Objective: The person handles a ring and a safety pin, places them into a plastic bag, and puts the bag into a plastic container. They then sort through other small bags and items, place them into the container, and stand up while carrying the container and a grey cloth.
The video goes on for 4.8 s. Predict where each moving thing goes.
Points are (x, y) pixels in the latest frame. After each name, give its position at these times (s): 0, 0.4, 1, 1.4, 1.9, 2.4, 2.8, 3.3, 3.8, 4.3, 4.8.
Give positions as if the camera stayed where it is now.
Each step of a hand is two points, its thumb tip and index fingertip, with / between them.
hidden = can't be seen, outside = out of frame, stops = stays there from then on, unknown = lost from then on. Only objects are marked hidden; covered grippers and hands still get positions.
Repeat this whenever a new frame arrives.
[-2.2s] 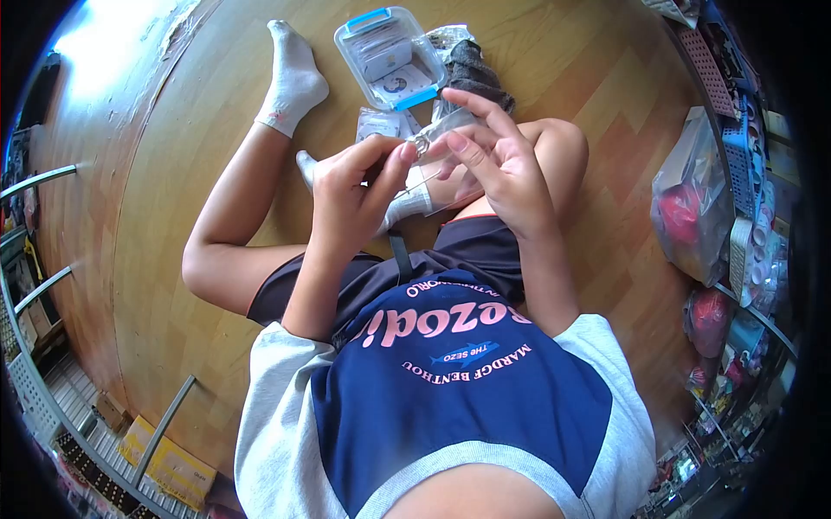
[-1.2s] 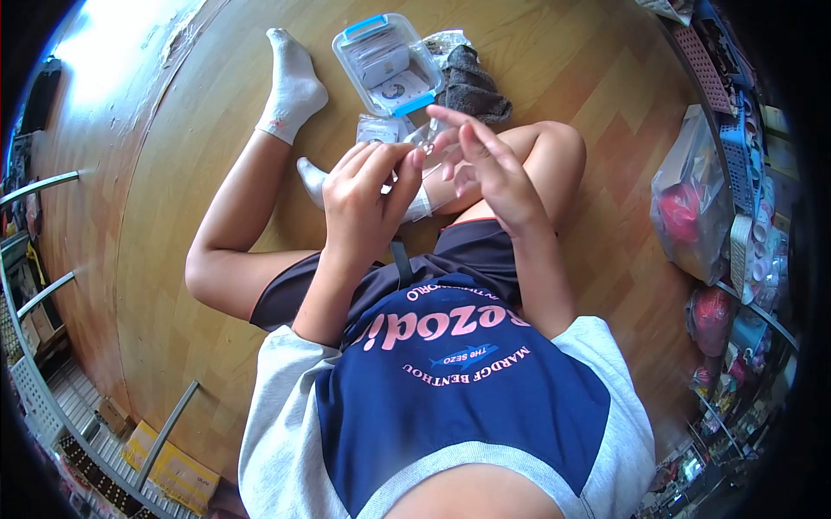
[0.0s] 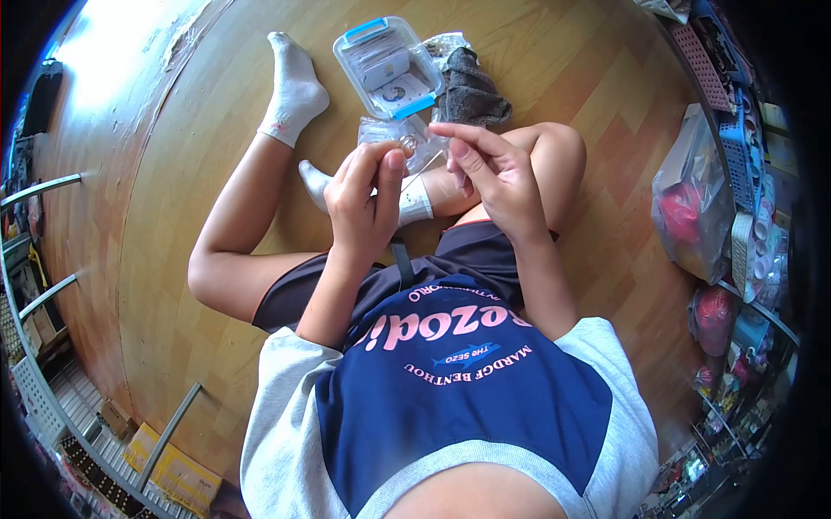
left hand: (399, 154)/(399, 155) (390, 155)/(393, 156) (385, 158)/(393, 158) (384, 159)/(395, 159) (384, 162)/(395, 162) (388, 167)/(396, 167) (389, 156)/(399, 156) (396, 158)/(400, 157) (400, 160)/(406, 158) (407, 163)/(413, 161) (411, 161)/(417, 158)
right hand: (454, 148)/(435, 130) (449, 165)/(433, 135) (441, 168)/(423, 142) (438, 170)/(417, 146) (434, 173)/(414, 150) (429, 176)/(407, 155) (433, 174)/(414, 152) (447, 161)/(440, 125) (466, 153)/(445, 129) (469, 147)/(450, 125) (449, 162)/(444, 132)

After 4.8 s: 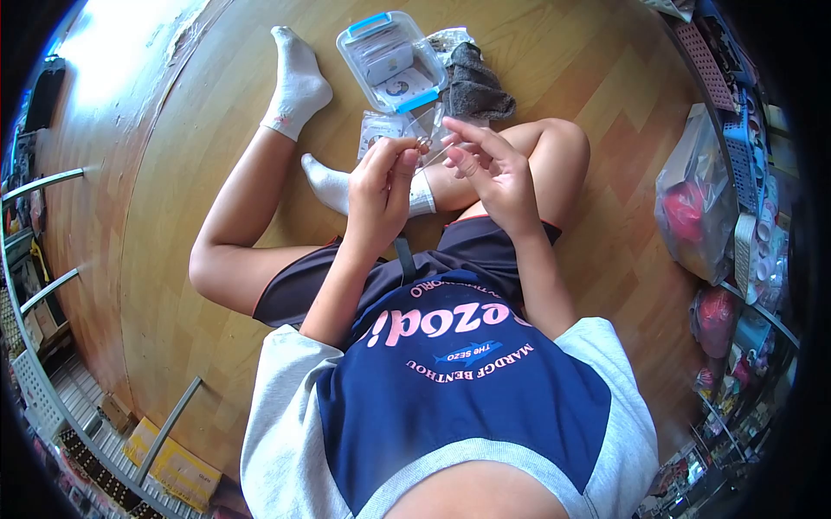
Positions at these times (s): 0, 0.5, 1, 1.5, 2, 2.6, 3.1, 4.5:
small clear plastic bag: (434, 132) (435, 141) (435, 144) (435, 148) (443, 148) (443, 153) (445, 159) (444, 161)
left hand: (413, 153)/(419, 150) (413, 152)/(417, 150) (414, 151)/(417, 149) (414, 146)/(415, 143) (423, 149)/(418, 147) (423, 149)/(417, 149) (430, 150)/(423, 153) (430, 156)/(427, 155)
right hand: (451, 154)/(446, 125) (451, 159)/(443, 127) (447, 156)/(437, 129) (440, 153)/(432, 134) (430, 163)/(433, 131) (425, 168)/(436, 134) (421, 173)/(430, 145) (434, 170)/(433, 140)

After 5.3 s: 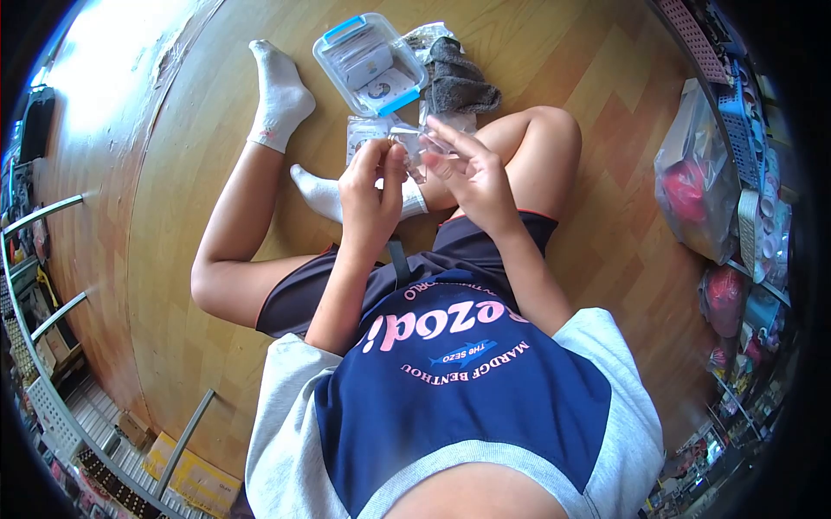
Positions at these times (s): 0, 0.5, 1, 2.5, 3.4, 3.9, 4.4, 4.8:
gold ring: (395, 141) (398, 151) (406, 159) (406, 156) (413, 162) stops
small clear plastic bag: (414, 147) (421, 141) (427, 133) (426, 141) (411, 144) stops
left hand: (399, 151)/(396, 154) (400, 164)/(395, 161) (410, 173)/(406, 167) (404, 165)/(407, 167) (412, 171)/(413, 169) (410, 168)/(412, 170) (416, 177)/(418, 172) (414, 176)/(415, 172)
right hand: (425, 161)/(427, 125) (449, 143)/(446, 109) (455, 133)/(450, 107) (439, 150)/(433, 121) (435, 152)/(426, 130) (435, 152)/(424, 131) (432, 154)/(419, 145) (420, 162)/(410, 154)

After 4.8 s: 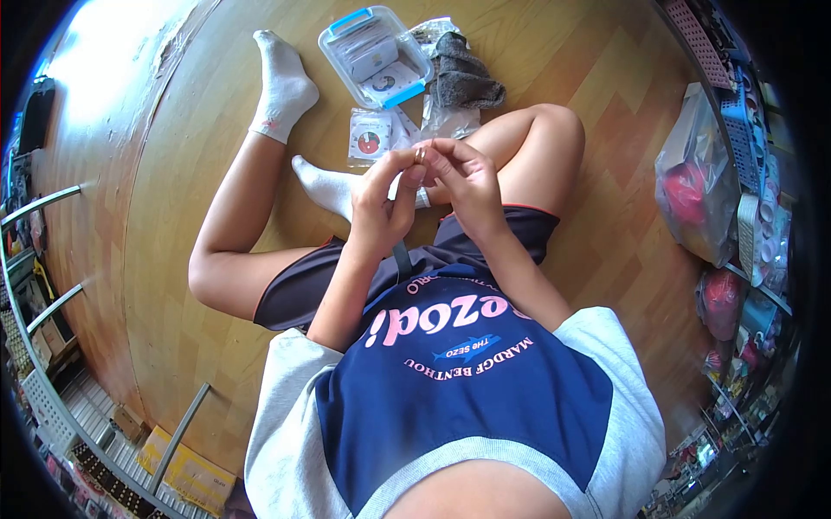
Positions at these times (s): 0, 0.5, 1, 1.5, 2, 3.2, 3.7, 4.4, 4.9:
small clear plastic bag: (418, 141) (422, 128) (427, 128) (431, 128) (429, 132) (427, 137) (430, 139) (431, 141) (424, 138)
left hand: (421, 168)/(422, 163) (418, 167)/(420, 165) (422, 164)/(424, 162) (420, 167)/(424, 164) (423, 171)/(424, 169) (424, 179)/(428, 172) (420, 176)/(428, 174) (413, 170)/(420, 166) (405, 163)/(413, 165)
right hand: (427, 154)/(417, 146) (443, 145)/(438, 110) (453, 138)/(439, 109) (447, 136)/(447, 100) (450, 134)/(447, 123) (453, 132)/(445, 128) (453, 131)/(445, 128) (450, 132)/(445, 133) (448, 137)/(441, 127)

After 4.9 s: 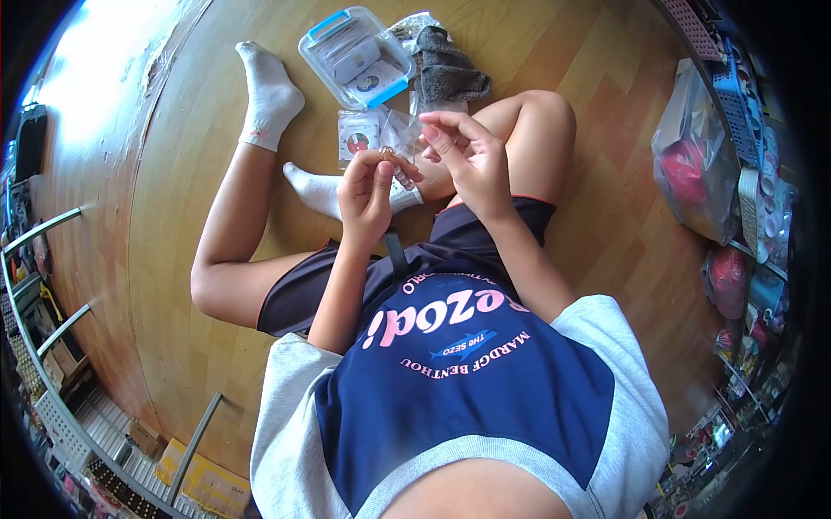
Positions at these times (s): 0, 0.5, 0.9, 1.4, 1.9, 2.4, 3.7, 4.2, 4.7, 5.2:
decorated safety pin: (404, 178) (402, 182) (407, 172) hidden hidden hidden (408, 158) (414, 151) stops
small clear plastic bag: (405, 135) (412, 128) (415, 126) (415, 132) (413, 134) (412, 136) (406, 139) (418, 138) (415, 143) (416, 149)
left hand: (388, 162)/(397, 163) (377, 161)/(391, 163) (395, 163)/(402, 157) (403, 169)/(409, 161) unknown
right hand: (429, 132)/(422, 122) (434, 124)/(432, 110) (438, 123)/(436, 109) (434, 128)/(427, 115) (432, 129)/(426, 116) (431, 135)/(424, 119) (397, 165)/(404, 121) (400, 160)/(409, 118) (401, 162)/(403, 128) (404, 161)/(406, 136)

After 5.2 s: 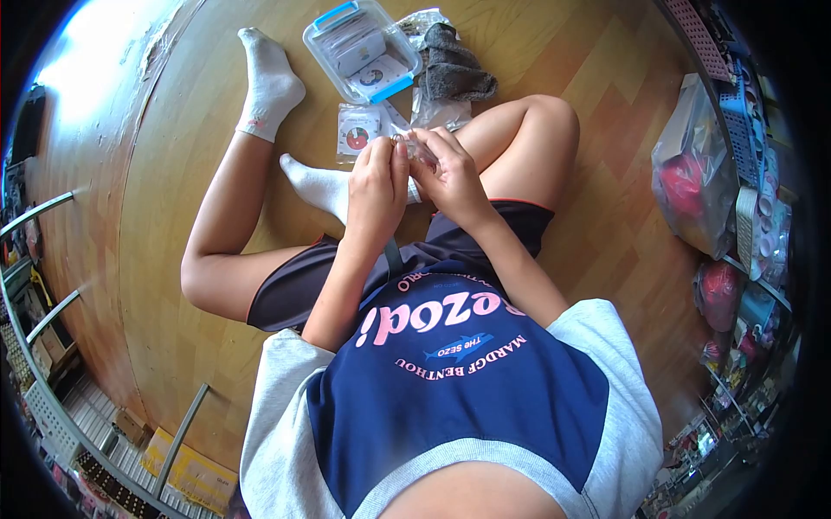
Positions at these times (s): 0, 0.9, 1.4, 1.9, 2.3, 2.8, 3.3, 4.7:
small clear plastic bag: (419, 149) (420, 151) (419, 151) (417, 150) (421, 150) (420, 143) (424, 136) (408, 127)
right hand: (407, 160)/(410, 135) (407, 161)/(407, 136) (408, 156)/(409, 133) (407, 156)/(407, 135) (409, 154)/(409, 135) (437, 139)/(421, 113) (431, 142)/(424, 112) (430, 122)/(416, 114)

